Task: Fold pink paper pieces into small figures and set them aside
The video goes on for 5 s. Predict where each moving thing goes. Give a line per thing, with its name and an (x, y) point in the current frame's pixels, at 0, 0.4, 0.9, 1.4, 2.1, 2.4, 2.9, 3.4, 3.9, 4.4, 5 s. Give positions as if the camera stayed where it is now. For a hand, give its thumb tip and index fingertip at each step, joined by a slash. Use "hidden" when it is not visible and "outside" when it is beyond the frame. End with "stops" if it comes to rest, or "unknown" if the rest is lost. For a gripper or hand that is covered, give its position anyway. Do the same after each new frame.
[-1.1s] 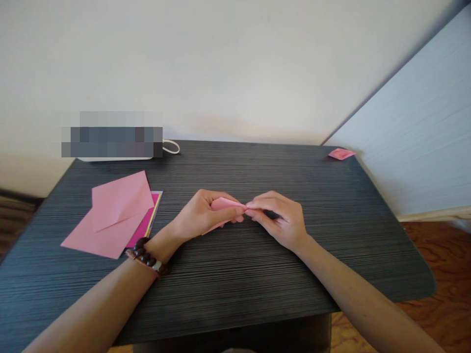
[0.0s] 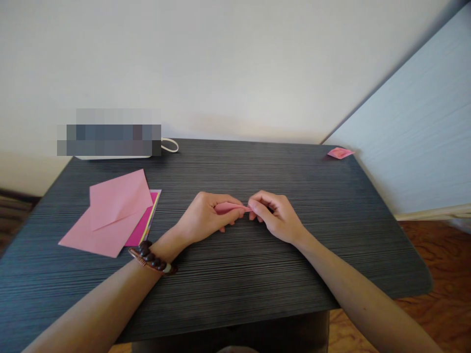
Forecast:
small folded pink origami paper: (229, 208) (230, 205) (249, 181) (248, 180) (246, 185) (245, 184) (246, 181) stops
left hand: (245, 211)/(247, 213) (243, 209)/(245, 209) (234, 193)/(224, 188) (230, 189)/(223, 185) (230, 191)/(227, 193) (228, 191)/(225, 191) (224, 188)/(216, 179) (229, 191)/(230, 185) (225, 186)/(223, 184) (221, 187)/(222, 175) (221, 186)/(222, 182)
right hand: (251, 203)/(249, 213) (250, 203)/(251, 207) (270, 184)/(269, 190) (271, 185)/(270, 190) (270, 191)/(268, 195) (268, 190)/(266, 194) (269, 187)/(267, 191) (270, 185)/(268, 190) (266, 187)/(263, 193) stops

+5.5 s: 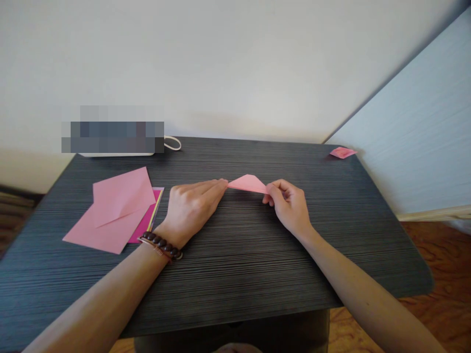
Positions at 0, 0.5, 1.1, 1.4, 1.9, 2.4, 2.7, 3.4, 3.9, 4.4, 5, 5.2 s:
small folded pink origami paper: (248, 183) (246, 187) (247, 194) (247, 188) (239, 191) (246, 200) (243, 207) (241, 213) (240, 213) stops
left hand: (221, 194)/(231, 187) (224, 196)/(228, 197) (229, 191)/(229, 191) (227, 180)/(227, 179) (240, 184)/(240, 176) (247, 199)/(247, 180) (241, 206)/(249, 182) (237, 214)/(249, 198) (234, 224)/(248, 204) (232, 212)/(248, 203) (231, 212)/(245, 203) (231, 209)/(245, 200)
right hand: (268, 185)/(267, 198) (267, 189)/(266, 181) (267, 191)/(266, 194) (269, 189)/(268, 194) (256, 206)/(253, 205) (253, 205)/(255, 202) (251, 207)/(251, 204) (255, 209)/(244, 206) (257, 215)/(243, 209) stops

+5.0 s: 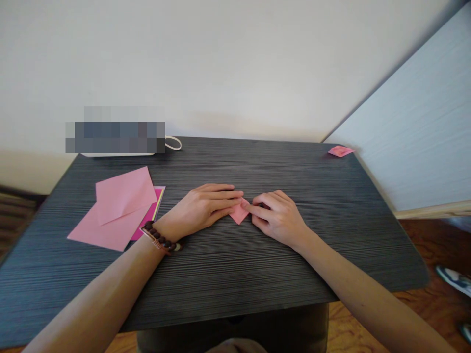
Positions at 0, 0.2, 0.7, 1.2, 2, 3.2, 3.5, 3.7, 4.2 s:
left hand: (231, 210)/(245, 200) (231, 207)/(244, 198) (230, 202)/(232, 194) (231, 203)/(230, 196) (227, 200)/(228, 197) (229, 203)/(233, 200) (228, 203)/(233, 201) (227, 203)/(232, 199) (227, 205)/(234, 196)

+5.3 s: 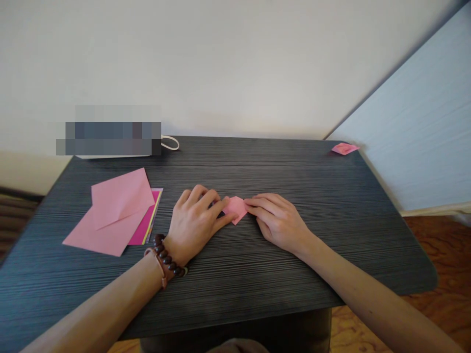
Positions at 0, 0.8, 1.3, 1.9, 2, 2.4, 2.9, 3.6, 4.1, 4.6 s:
left hand: (233, 214)/(229, 202) (233, 215)/(221, 218) (232, 215)/(235, 204) (232, 214)/(236, 198) (232, 214)/(234, 198) (233, 215)/(233, 201) (228, 218)/(233, 209) (230, 217)/(237, 209) (232, 219)/(237, 213) (231, 210)/(236, 208)
right hand: (256, 214)/(244, 209) (255, 212)/(239, 205) (254, 215)/(241, 207) (255, 214)/(245, 210) (256, 213)/(244, 207) (249, 213)/(239, 204) (247, 219)/(241, 202) (248, 215)/(241, 208) (250, 216)/(246, 213) (250, 206)/(249, 206)

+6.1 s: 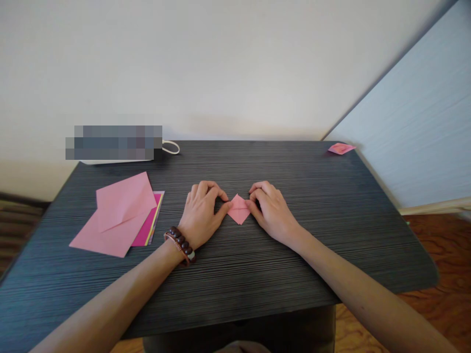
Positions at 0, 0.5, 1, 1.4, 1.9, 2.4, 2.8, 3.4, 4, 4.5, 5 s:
left hand: (229, 203)/(227, 201) (230, 205)/(237, 198) (231, 205)/(236, 198) (230, 206)/(238, 198) (230, 207)/(239, 198) (231, 209)/(237, 200) (230, 209)/(238, 200) (231, 209)/(237, 198) (236, 208)/(237, 200) (234, 208)/(236, 202) (229, 212)/(234, 212)
right hand: (250, 202)/(251, 205) (250, 203)/(243, 203) (252, 207)/(237, 204) (251, 208)/(235, 206) (253, 208)/(236, 203) (255, 212)/(239, 208) (253, 213)/(237, 202) (252, 214)/(239, 201) (251, 204)/(246, 211) (245, 209)/(247, 210) (251, 214)/(239, 212)

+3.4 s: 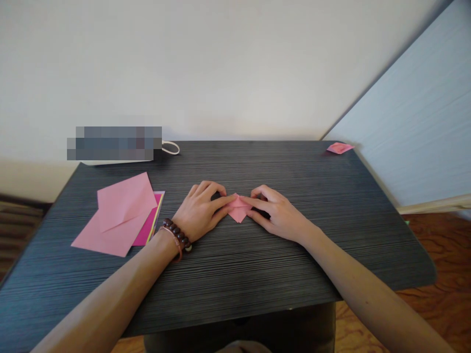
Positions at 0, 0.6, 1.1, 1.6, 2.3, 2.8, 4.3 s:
left hand: (231, 208)/(238, 197) (236, 207)/(237, 199) (234, 207)/(236, 202) (229, 211)/(235, 211) (223, 217)/(233, 217) (237, 215)/(230, 216) (240, 219)/(229, 218)
right hand: (252, 214)/(239, 200) (251, 203)/(246, 210) (245, 208)/(247, 209) (251, 214)/(240, 211) (252, 218)/(242, 213) (251, 219)/(244, 215) (263, 211)/(254, 215)

